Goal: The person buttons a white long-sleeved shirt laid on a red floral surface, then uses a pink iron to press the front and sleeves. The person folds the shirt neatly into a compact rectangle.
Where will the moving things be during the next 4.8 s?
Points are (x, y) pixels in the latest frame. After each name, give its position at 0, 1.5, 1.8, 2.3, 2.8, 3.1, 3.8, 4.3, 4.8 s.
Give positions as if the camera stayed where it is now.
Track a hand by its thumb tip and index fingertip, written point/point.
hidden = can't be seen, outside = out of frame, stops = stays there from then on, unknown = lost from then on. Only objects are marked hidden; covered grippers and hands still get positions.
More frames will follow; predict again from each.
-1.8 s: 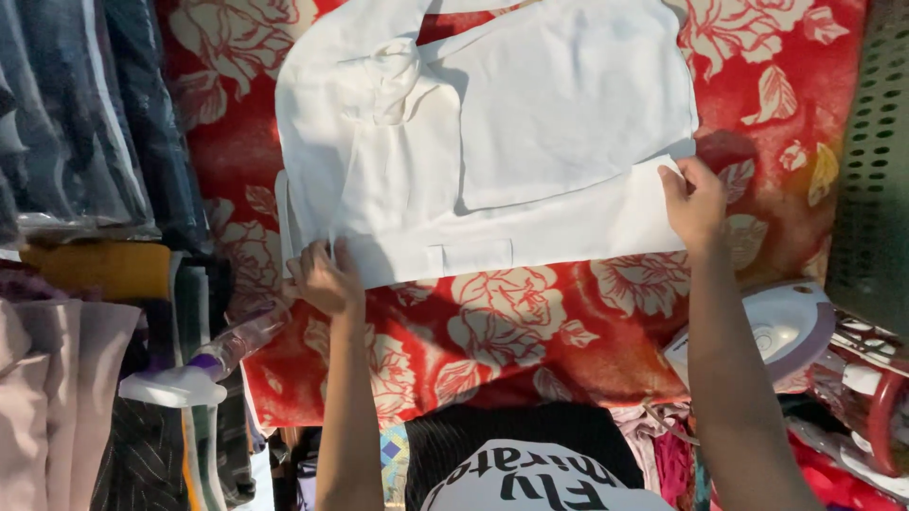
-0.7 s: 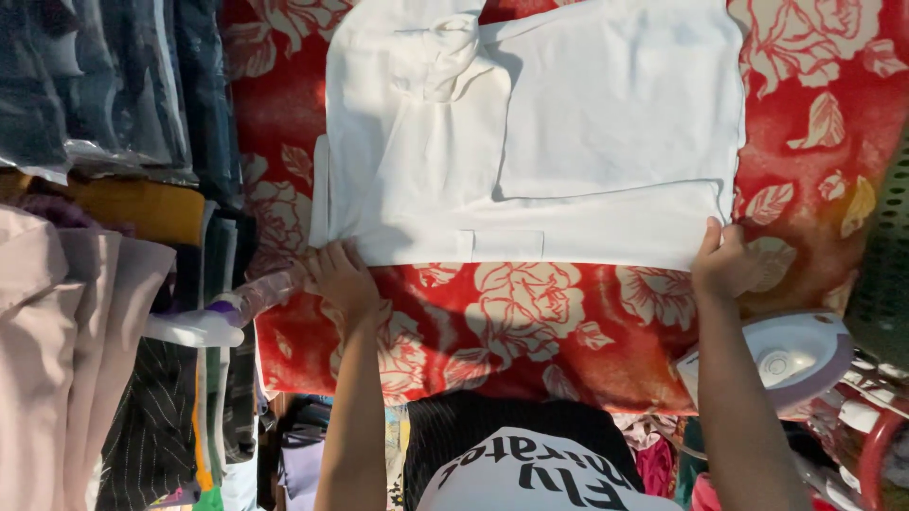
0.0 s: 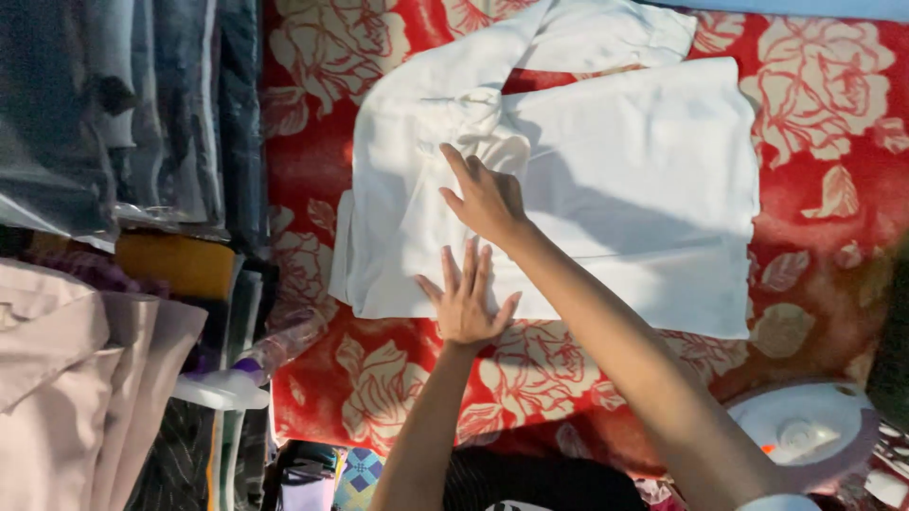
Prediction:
white long-sleeved shirt: (554, 192) (554, 214) (556, 200) (555, 189) (561, 219) (550, 229) (550, 234) (559, 290) (555, 258)
left hand: (513, 295)/(488, 247) (418, 246)/(386, 273) (417, 285)/(387, 291) (389, 140)/(359, 88) (375, 176)/(378, 164) (386, 231)/(388, 212) (389, 232)/(387, 218) (388, 220)/(390, 232) (384, 224)/(391, 215)
right hand: (455, 186)/(455, 149) (680, 233)/(697, 220) (677, 255)/(718, 223) (720, 85)/(719, 50) (772, 169)/(762, 167) (741, 251)/(721, 233) (663, 36)/(692, 74) outside (736, 282)/(759, 278)

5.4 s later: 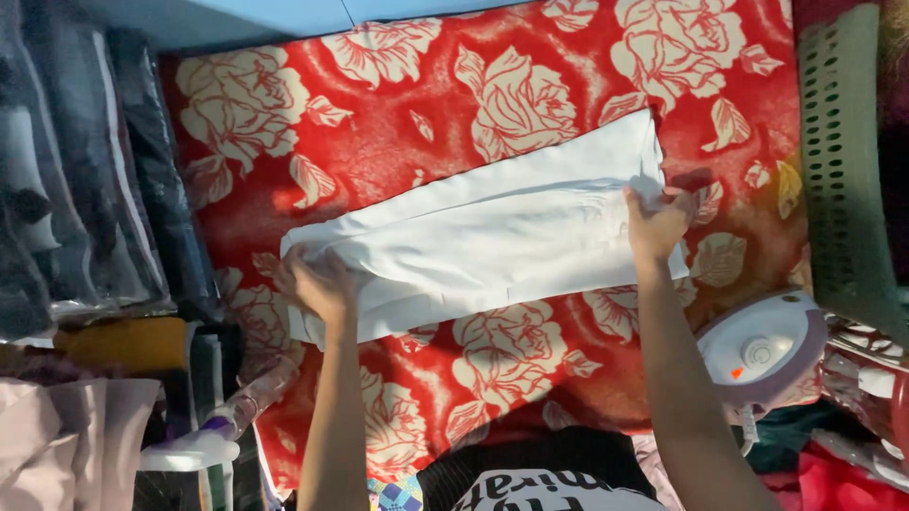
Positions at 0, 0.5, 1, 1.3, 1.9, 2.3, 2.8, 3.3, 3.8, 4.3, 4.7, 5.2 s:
left hand: (334, 249)/(309, 246) (333, 251)/(325, 262) (324, 244)/(325, 259) (316, 241)/(283, 241) (293, 228)/(257, 227) (305, 221)/(293, 230) (290, 215)/(279, 229) (293, 204)/(267, 215) (464, 246)/(432, 207) (347, 221)/(301, 203) (319, 241)/(279, 249) (326, 254)/(319, 242)
right hand: (621, 187)/(660, 188) (618, 184)/(637, 186) (616, 169)/(634, 184) (631, 173)/(648, 185) (657, 169)/(688, 157) (503, 206)/(496, 170) (619, 177)/(623, 166) (644, 183)/(654, 179) (596, 196)/(603, 162) (614, 157)/(641, 123) (590, 195)/(607, 179) (571, 205)/(590, 202)

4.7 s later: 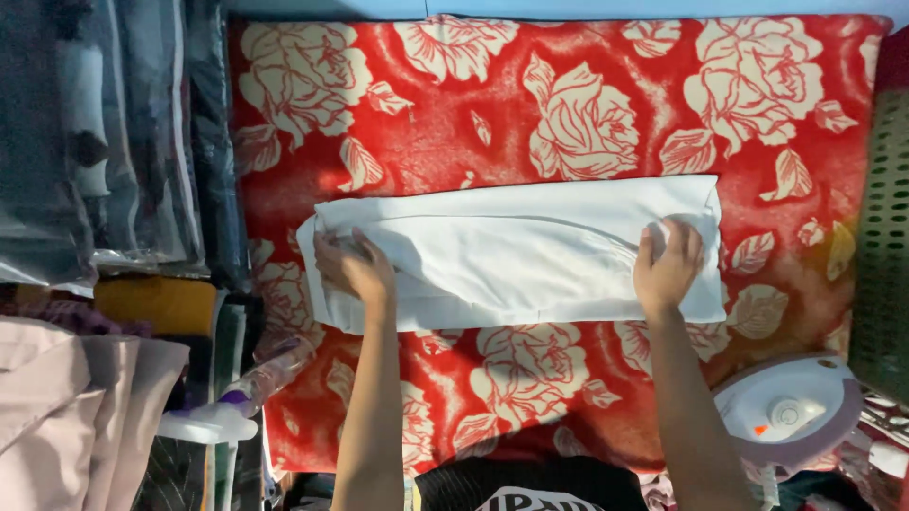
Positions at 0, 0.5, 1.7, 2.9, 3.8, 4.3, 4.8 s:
white long-sleeved shirt: (514, 255) (514, 253) (521, 262) (523, 259) (576, 250) (535, 253) (519, 256)
left hand: (360, 229)/(319, 230) (364, 243)/(360, 230) (336, 210)/(318, 200) (364, 327)/(351, 338) (521, 319)/(511, 292) (367, 345)/(362, 340) (437, 293)/(449, 258)
right hand: (643, 229)/(664, 216) (622, 236)/(642, 237) (700, 183)/(733, 179) (379, 233)/(375, 228) (570, 188)/(554, 185) (379, 280)/(392, 214) (610, 310)/(615, 261)

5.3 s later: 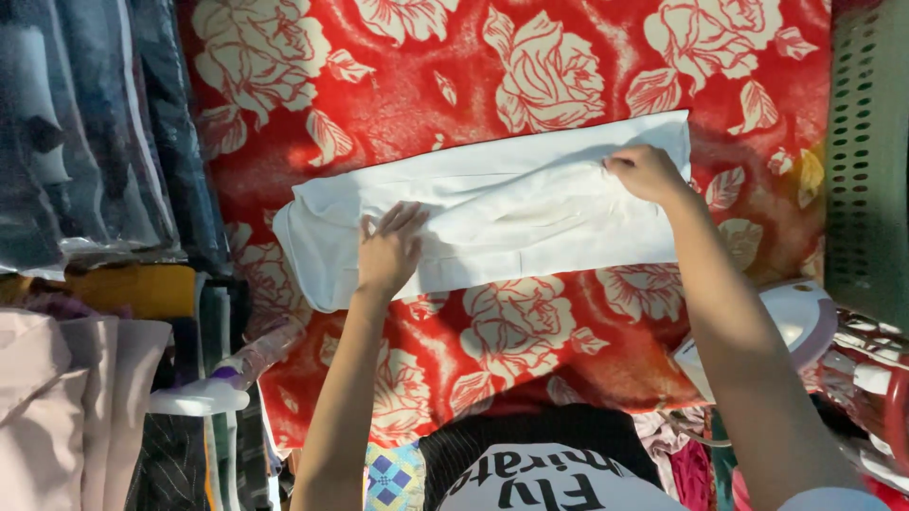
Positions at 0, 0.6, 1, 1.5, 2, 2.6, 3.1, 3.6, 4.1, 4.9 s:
left hand: (413, 245)/(427, 215) (389, 192)/(379, 168) (377, 270)/(371, 243) (354, 265)/(339, 265) (355, 274)/(343, 277) (350, 296)/(337, 300) (346, 290)/(336, 294) (427, 301)/(396, 272) (397, 300)/(371, 294) (364, 308)/(362, 314)
right hand: (605, 166)/(606, 164) (618, 134)/(636, 99) (630, 207)/(653, 210) (643, 201)/(652, 183) (659, 208)/(677, 206) (675, 217)/(691, 227) (656, 212)/(676, 200) (515, 98)/(503, 88) (633, 219)/(649, 220) (657, 245)/(683, 227)

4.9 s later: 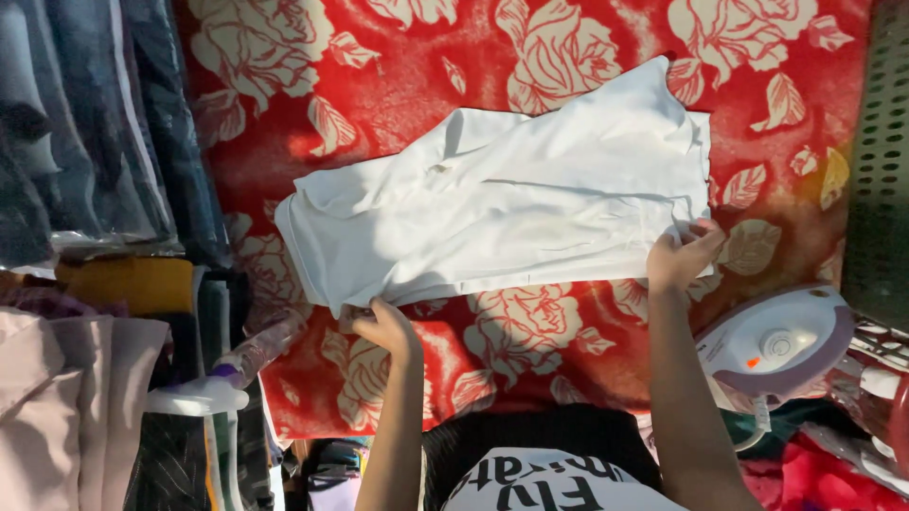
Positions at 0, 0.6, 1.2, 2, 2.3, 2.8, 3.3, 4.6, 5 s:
white long-sleeved shirt: (504, 199) (507, 207) (507, 205) (494, 203) (502, 204) (497, 206) (501, 208) (486, 213) (506, 212)
left hand: (373, 290)/(372, 296) (374, 287)/(355, 301) (395, 285)/(354, 298) (414, 208)/(391, 197) (416, 197)/(409, 181) (428, 215)/(403, 202) (445, 256)/(393, 170) (366, 272)/(326, 267) (348, 294)/(336, 311)
right hand: (673, 238)/(701, 220) (686, 180)/(697, 169) (639, 178)/(661, 159) (628, 166)/(634, 152) (617, 137)/(613, 123) (651, 221)/(651, 214) (658, 175)/(682, 160) (496, 183)/(505, 143) (324, 216)/(324, 201)

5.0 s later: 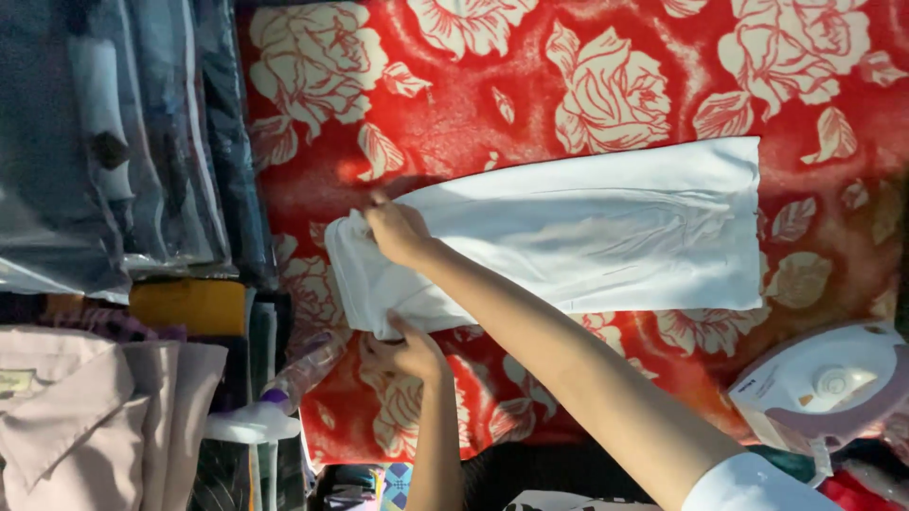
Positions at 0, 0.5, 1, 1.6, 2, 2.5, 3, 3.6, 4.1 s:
white long-sleeved shirt: (551, 238) (571, 244) (617, 235) (636, 223) (618, 224) (592, 266) (609, 316) (597, 205) (576, 240)
left hand: (390, 314)/(376, 329) (464, 338)/(445, 338) (694, 315)/(706, 308) (604, 226)/(587, 182) (523, 200)/(496, 190) (505, 294)/(485, 283) (580, 332)/(543, 298) (534, 289)/(517, 264) (497, 315)/(484, 314)
right hand: (369, 234)/(369, 219) (450, 200)/(432, 186) (715, 185)/(714, 164) (676, 228)/(702, 196) (564, 306)/(577, 301) (576, 356)/(587, 347) (690, 384)/(684, 360) (634, 301)/(648, 276) (607, 330)/(621, 320)

